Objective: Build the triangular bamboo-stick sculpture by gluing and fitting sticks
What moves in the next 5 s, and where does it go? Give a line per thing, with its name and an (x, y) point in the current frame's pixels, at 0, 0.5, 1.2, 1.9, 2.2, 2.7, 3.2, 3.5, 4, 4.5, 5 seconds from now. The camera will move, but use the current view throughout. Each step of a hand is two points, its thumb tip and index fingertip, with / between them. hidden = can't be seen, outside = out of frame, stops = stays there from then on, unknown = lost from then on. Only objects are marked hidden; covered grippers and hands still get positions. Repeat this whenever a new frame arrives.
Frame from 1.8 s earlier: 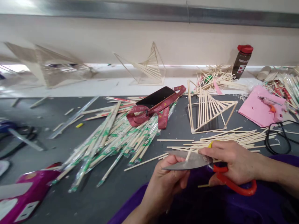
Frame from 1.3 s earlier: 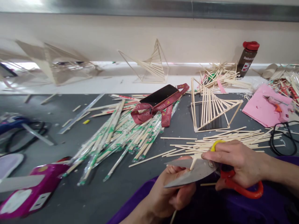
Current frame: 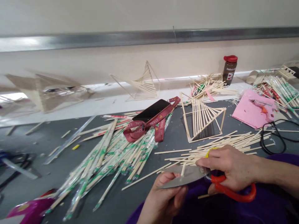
scissors with red and yellow handles: (206, 172) (209, 171) (210, 178) (210, 165) (211, 165) (208, 166) (206, 172) (210, 174) (210, 171) (210, 165) (211, 166)
thin bamboo stick: (178, 190) (181, 198) (184, 204) (183, 187) (184, 193) (180, 187) (180, 189) (180, 198) (180, 193) (181, 184) (181, 190)
left hand: (185, 179)/(182, 190) (189, 180)/(183, 197) (187, 183)/(191, 198) (189, 174)/(187, 184) (187, 181)/(190, 189) (186, 170)/(185, 175) (184, 173)/(181, 190) (182, 187)/(188, 186) (184, 175)/(183, 200) (188, 168)/(184, 177) (188, 177)/(186, 185)
right hand: (208, 200)/(198, 169) (210, 203)/(200, 169) (215, 203)/(197, 172) (211, 192)/(202, 167) (213, 188)/(200, 165) (210, 192)/(199, 163) (207, 203)/(198, 168) (213, 200)/(199, 170) (212, 192)/(199, 168) (210, 187)/(204, 165) (213, 188)/(203, 166)

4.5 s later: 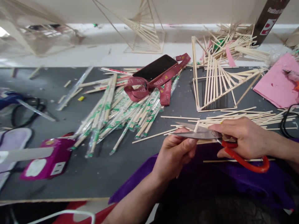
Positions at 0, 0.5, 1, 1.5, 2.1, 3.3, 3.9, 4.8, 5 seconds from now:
scissors with red and yellow handles: (219, 137) (220, 138) (220, 139) (222, 149) (224, 145) (227, 142) (224, 136) (221, 133) (222, 132)
thin bamboo stick: (188, 150) (189, 156) (194, 154) (193, 165) (195, 159) (195, 157) (196, 147) (193, 148) (192, 153)
left hand: (198, 137)/(191, 144) (198, 146)/(193, 152) (204, 146)/(198, 149) (200, 161)/(196, 168) (197, 157)/(202, 162) (208, 129)/(198, 143) (206, 130)/(203, 145) (204, 126)/(206, 141) (205, 126)/(206, 139)
right hand: (217, 157)/(212, 136) (221, 158)/(212, 137) (220, 167)/(211, 137) (225, 172)/(210, 144) (226, 166)/(213, 139) (232, 162)/(213, 133) (228, 150)/(214, 123) (223, 155)/(211, 123) (224, 154)/(212, 124)

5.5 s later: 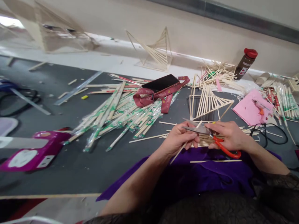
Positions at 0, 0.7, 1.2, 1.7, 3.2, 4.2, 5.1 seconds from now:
scissors with red and yellow handles: (211, 134) (209, 133) (208, 135) (209, 136) (210, 136) (212, 135) (213, 140)
thin bamboo stick: (186, 143) (188, 136) (190, 138) (190, 138) (187, 142) (189, 141) (188, 149)
left hand: (198, 134)/(195, 132) (195, 132)/(193, 135) (198, 132)/(196, 139) (201, 134)/(195, 139) (198, 133)/(193, 135) (198, 135)/(194, 134) (198, 139)/(191, 149)
right hand: (209, 148)/(205, 127) (205, 148)/(202, 126) (203, 154)/(200, 129) (206, 155)/(201, 130) (206, 149)/(203, 130) (208, 149)/(205, 128) (211, 154)/(204, 133)

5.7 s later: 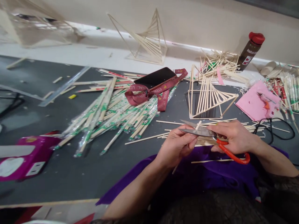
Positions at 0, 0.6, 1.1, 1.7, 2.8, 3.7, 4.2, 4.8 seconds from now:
thin bamboo stick: (187, 147) (189, 147) (188, 141) (191, 145) (189, 154) (188, 153) (189, 154) (187, 153)
left hand: (198, 132)/(194, 136) (199, 136)/(195, 140) (198, 132)/(192, 136) (204, 140)/(199, 144) (202, 141)/(192, 156) (199, 143)/(196, 149) (200, 144)/(193, 154) (198, 139)/(192, 148)
right hand: (212, 152)/(207, 129) (214, 151)/(208, 130) (211, 152)/(207, 130) (210, 161)/(204, 132) (214, 160)/(205, 135) (214, 157)/(206, 133) (214, 158)/(205, 134) (213, 149)/(200, 128)

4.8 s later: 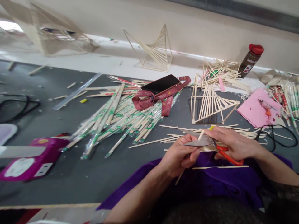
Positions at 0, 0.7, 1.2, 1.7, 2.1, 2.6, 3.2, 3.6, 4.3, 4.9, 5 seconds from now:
scissors with red and yellow handles: (214, 142) (214, 141) (216, 142) (216, 144) (213, 143) (210, 145) (216, 145) (216, 145) (216, 146) (216, 148) (216, 149)
thin bamboo stick: (190, 157) (191, 145) (189, 157) (189, 161) (188, 155) (191, 154) (194, 161) (194, 161) (192, 150) (196, 149) (196, 151)
left hand: (201, 144)/(195, 153) (201, 139)/(195, 142) (202, 144)/(196, 147) (201, 149)/(197, 153) (200, 142)/(194, 146) (195, 143)/(189, 154) (203, 145)/(199, 153) (204, 147)/(201, 149) (202, 142)/(196, 143) (205, 148)/(200, 151) (204, 148)/(200, 152)
right hand: (215, 155)/(203, 133) (215, 148)/(205, 133) (217, 148)/(205, 135) (218, 149)/(206, 137) (215, 149)/(205, 135) (215, 152)/(207, 139) (222, 151)/(211, 141) (219, 151)/(209, 137) (216, 153)/(208, 137) (214, 169)/(206, 138) (213, 169)/(206, 139)

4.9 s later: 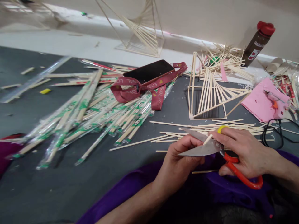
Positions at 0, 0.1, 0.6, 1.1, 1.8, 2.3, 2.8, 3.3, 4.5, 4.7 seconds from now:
scissors with red and yellow handles: (221, 149) (221, 150) (222, 153) (224, 158) (219, 147) (221, 153) (223, 159) (218, 146) (222, 155) (224, 160)
thin bamboo stick: (197, 152) (196, 154) (196, 161) (195, 176) (193, 152) (193, 168) (197, 174) (194, 152) (198, 170) (199, 178)
left hand: (208, 150)/(202, 154) (207, 150)/(202, 155) (203, 149)/(202, 155) (207, 160)/(210, 164) (206, 144)/(198, 150) (205, 149)/(200, 161) (207, 164)/(205, 173) (205, 141)/(198, 149) (207, 153)/(203, 161) (209, 162)/(206, 168)
right hand: (219, 175)/(209, 136) (218, 175)/(208, 138) (221, 179)/(210, 141) (224, 186)/(209, 145) (217, 169)/(209, 137) (220, 174)/(209, 143) (222, 172)/(209, 150) (215, 166)/(208, 137) (222, 183)/(211, 144) (224, 187)/(210, 148)

